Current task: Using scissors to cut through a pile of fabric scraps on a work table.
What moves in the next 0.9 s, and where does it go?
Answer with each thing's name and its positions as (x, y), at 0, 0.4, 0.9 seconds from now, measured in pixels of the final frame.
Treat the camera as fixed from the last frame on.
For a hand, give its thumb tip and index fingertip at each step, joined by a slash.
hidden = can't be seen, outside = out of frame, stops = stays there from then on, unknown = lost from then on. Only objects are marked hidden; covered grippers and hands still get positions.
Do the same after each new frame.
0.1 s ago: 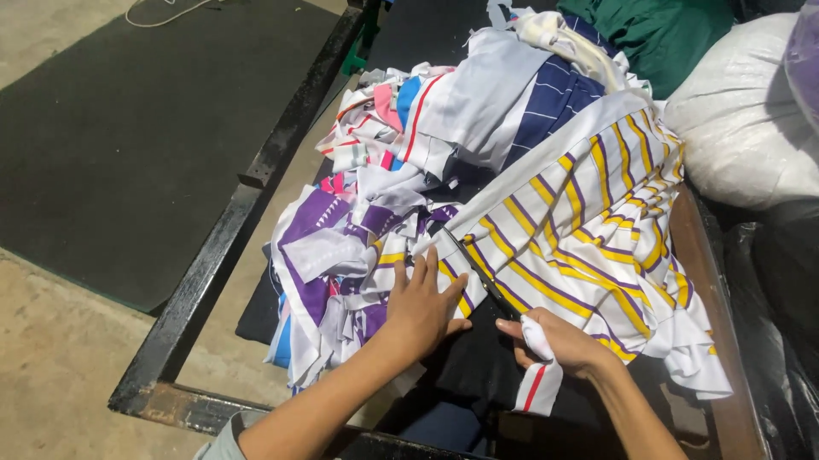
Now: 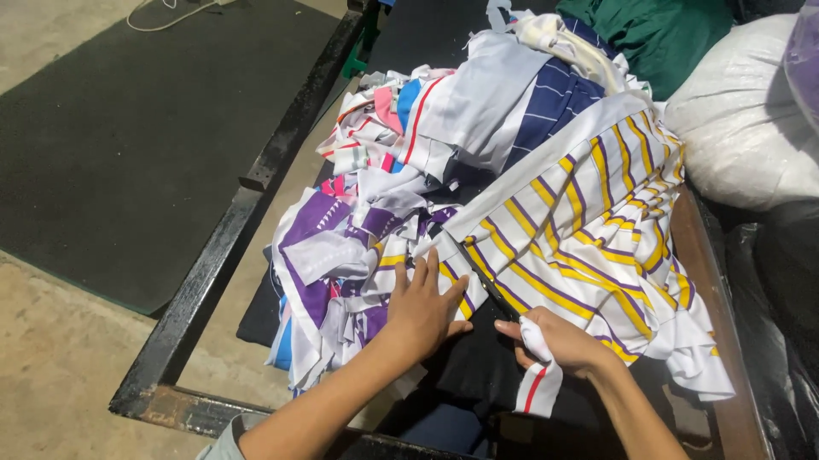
black scissors with cloth-wrapped handle: (499, 298) (525, 336) (537, 247)
small yellow and purple striped fabric scrap: (438, 268) (435, 264) (397, 265)
left hand: (472, 325)/(464, 276) (462, 277)/(430, 275) (518, 272)/(505, 254)
right hand: (492, 322)/(539, 351) (524, 361)/(550, 385) (507, 273)/(499, 282)

